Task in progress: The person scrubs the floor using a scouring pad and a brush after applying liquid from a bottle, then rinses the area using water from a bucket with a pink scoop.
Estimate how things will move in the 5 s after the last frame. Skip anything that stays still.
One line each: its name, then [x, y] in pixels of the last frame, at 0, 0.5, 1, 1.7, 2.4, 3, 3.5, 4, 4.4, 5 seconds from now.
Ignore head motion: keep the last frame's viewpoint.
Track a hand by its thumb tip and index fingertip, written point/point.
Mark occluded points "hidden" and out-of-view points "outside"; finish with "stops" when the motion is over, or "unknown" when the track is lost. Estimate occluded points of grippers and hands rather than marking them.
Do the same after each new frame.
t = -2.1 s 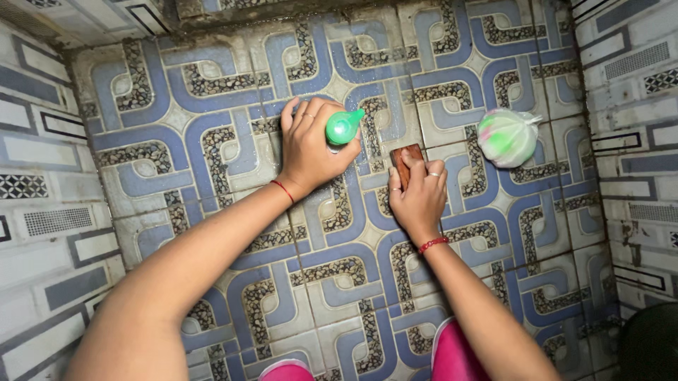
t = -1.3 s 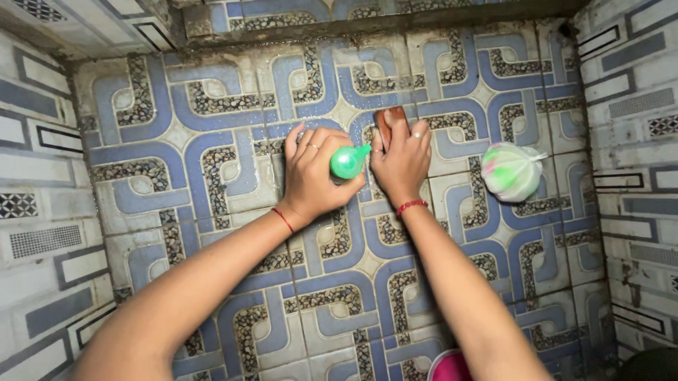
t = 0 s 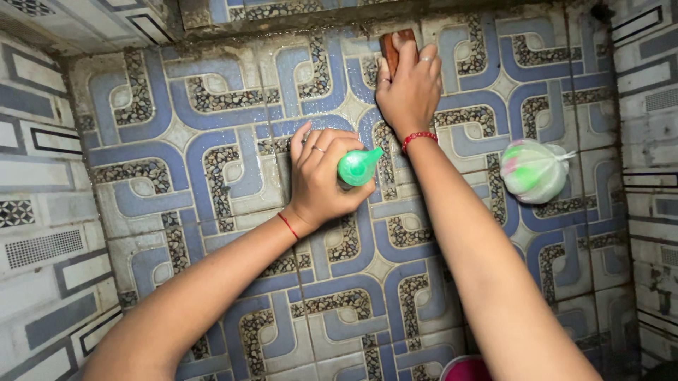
clear bottle with green pump: [352, 174] [350, 172] [349, 170] [330, 166] [329, 168] [332, 170] [332, 170] [330, 166] [326, 166] [302, 162]
wooden scrub brush: [400, 53] [401, 81] [405, 140] [396, 210] [381, 126] [378, 39] [378, 60] [380, 131] [383, 179] [373, 215]
left hand: [371, 172]/[357, 150] [369, 171]/[355, 151] [369, 168]/[356, 151] [349, 162]/[338, 148] [350, 167]/[334, 147] [355, 176]/[336, 147] [350, 171]/[335, 147] [348, 167]/[334, 145] [344, 166]/[336, 148] [323, 157]/[310, 140]
right hand: [384, 68]/[401, 42] [384, 91]/[402, 68] [387, 151]/[404, 125] [380, 217]/[395, 197] [366, 138]/[382, 108] [364, 50]/[377, 21] [362, 74]/[380, 51] [365, 141]/[378, 113] [369, 189]/[379, 164] [359, 223]/[369, 202]

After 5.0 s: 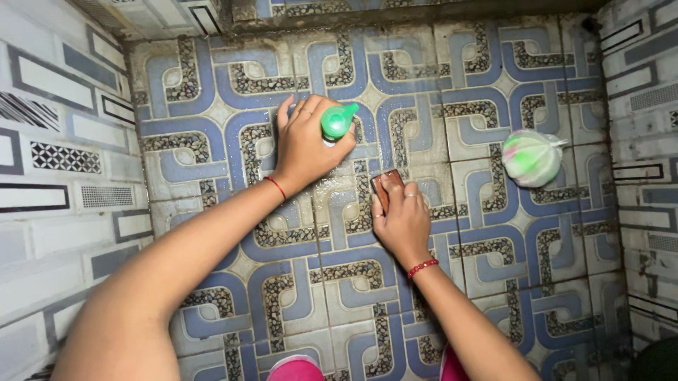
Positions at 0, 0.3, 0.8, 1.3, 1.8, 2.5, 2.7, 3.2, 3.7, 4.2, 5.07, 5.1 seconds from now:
clear bottle with green pump: [333, 132] [334, 132] [334, 132] [336, 138] [335, 138] [333, 133] [329, 134] [294, 137] [294, 140] [295, 139] [301, 139] [300, 140]
wooden scrub brush: [389, 190] [382, 174] [380, 118] [382, 42] [381, 47] [384, 116] [384, 130] [373, 178] [365, 191] [365, 144] [366, 44] [365, 45]
left hand: [351, 128]/[341, 114] [351, 129]/[340, 113] [351, 130]/[340, 112] [353, 135]/[341, 114] [350, 135]/[339, 115] [350, 130]/[341, 114] [348, 130]/[337, 115] [314, 130]/[299, 119] [313, 135]/[300, 118] stops
right hand: [375, 198]/[386, 178] [368, 182]/[377, 162] [367, 129]/[378, 102] [371, 53]/[386, 23] [371, 59]/[385, 31] [370, 127]/[383, 101] [370, 140]/[383, 116] [359, 185]/[372, 166] [351, 197]/[362, 178] [350, 151]/[362, 128] [355, 49]/[372, 27] [355, 50]/[372, 27]

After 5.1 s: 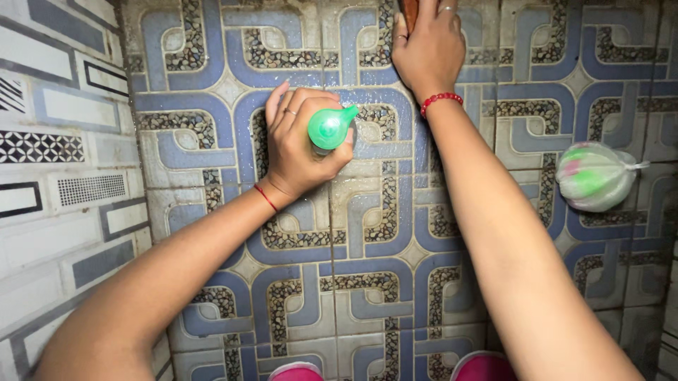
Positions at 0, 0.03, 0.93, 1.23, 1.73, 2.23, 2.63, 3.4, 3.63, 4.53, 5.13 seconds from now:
clear bottle with green pump: [328, 138] [327, 138] [322, 132] [325, 131] [324, 140] [302, 145] [302, 147] [283, 134] [284, 134] [283, 133] [249, 101]
wooden scrub brush: [414, 15] [413, 16] [383, 166] [390, 185] [452, 175] [403, 178] [395, 177] [310, 192] [336, 190] [398, 186] [279, 186]
left hand: [348, 135]/[334, 112] [347, 134]/[334, 112] [344, 130]/[332, 107] [346, 129]/[331, 110] [349, 137]/[332, 109] [322, 128]/[306, 114] [323, 137]/[307, 121] [302, 122]/[289, 101] [302, 123]/[290, 100] [303, 123]/[290, 104] [262, 81]/[244, 60]
right hand: [399, 20]/outside [399, 21]/outside [367, 174]/[380, 149] [372, 193]/[388, 171] [433, 174]/[470, 150] [385, 183]/[407, 160] [379, 184]/[395, 161] [299, 205]/[302, 177] [322, 200]/[329, 176] [379, 186]/[395, 168] [264, 195]/[268, 167]

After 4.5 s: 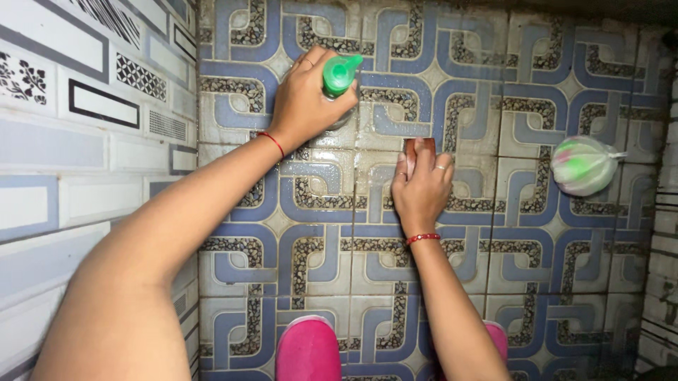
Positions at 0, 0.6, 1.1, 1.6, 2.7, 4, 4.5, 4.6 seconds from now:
clear bottle with green pump: [336, 93] [311, 64] stops
wooden scrub brush: [420, 159] [318, 148] [355, 122] [363, 68] [351, 186] [357, 32] [353, 59] [353, 76]
left hand: [354, 85]/[345, 68] [325, 48]/[313, 29] [332, 50]/[313, 33] [328, 54]/[316, 34] [328, 56]/[312, 26] [326, 55]/[306, 39] stops
right hand: [402, 158]/[419, 143] [305, 155]/[311, 130] [339, 126]/[353, 102] [347, 74]/[361, 47] [338, 188]/[351, 164] [343, 38]/[359, 9] [339, 67]/[353, 36] [339, 85]/[353, 55]

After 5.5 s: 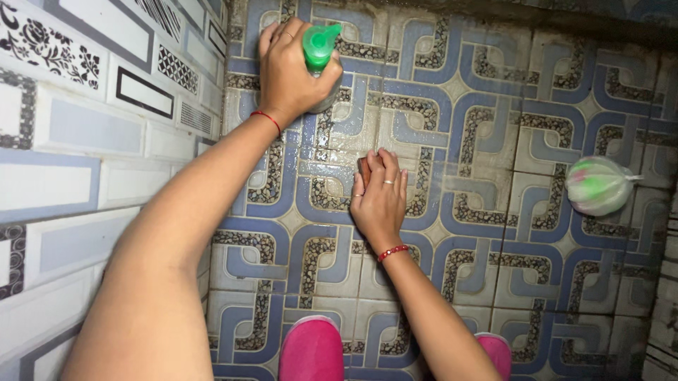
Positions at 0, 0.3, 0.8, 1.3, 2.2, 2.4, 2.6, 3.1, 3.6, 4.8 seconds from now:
clear bottle with green pump: [318, 70] [332, 71] [331, 74] [332, 72] [332, 71] [333, 73] [336, 74] [345, 74] [346, 76] [366, 89]
wooden scrub brush: [372, 175] [371, 144] [379, 73] [381, 45] [365, 190] [371, 194] [373, 177] [392, 107] [423, 34] [405, 171]
left hand: [335, 55]/[321, 41] [350, 61]/[336, 45] [349, 64]/[334, 49] [349, 64]/[333, 49] [349, 61]/[331, 48] [349, 62]/[331, 48] [354, 61]/[337, 48] [363, 64]/[352, 49] [362, 66]/[352, 53] [384, 80]/[373, 68]
right hand: [360, 177]/[373, 154] [358, 147]/[373, 123] [366, 78]/[381, 51] [369, 53]/[383, 23] [351, 193]/[360, 169] [358, 197]/[365, 172] [359, 180]/[367, 155] [380, 112]/[392, 84] [410, 43]/[427, 11] [390, 174]/[400, 151]

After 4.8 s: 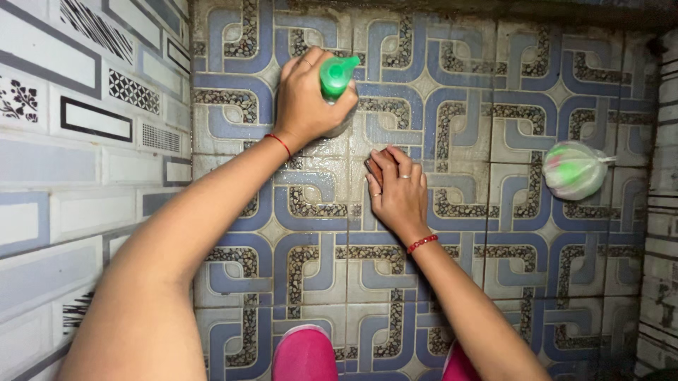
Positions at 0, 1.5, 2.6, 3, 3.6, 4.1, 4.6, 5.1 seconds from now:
clear bottle with green pump: [334, 95] [339, 101] [384, 104] [402, 113] [405, 117] [431, 102] [477, 99] [469, 108]
wooden scrub brush: [383, 173] [441, 37] [428, 137] [431, 155] [438, 148] [482, 126] [507, 103] [505, 92]
left hand: [351, 85]/[338, 74] [351, 99]/[344, 84] [405, 100]/[398, 89] [421, 112]/[419, 98] [419, 119]/[412, 99] [445, 108]/[441, 89] [496, 99]/[488, 82] [475, 39]/[465, 63]
right hand: [370, 177]/[376, 153] [427, 44]/[445, 17] [414, 141]/[428, 118] [415, 158]/[433, 144] [432, 167]/[433, 125] [468, 129]/[492, 98] [524, 86]/[495, 85] [529, 66]/[493, 71]

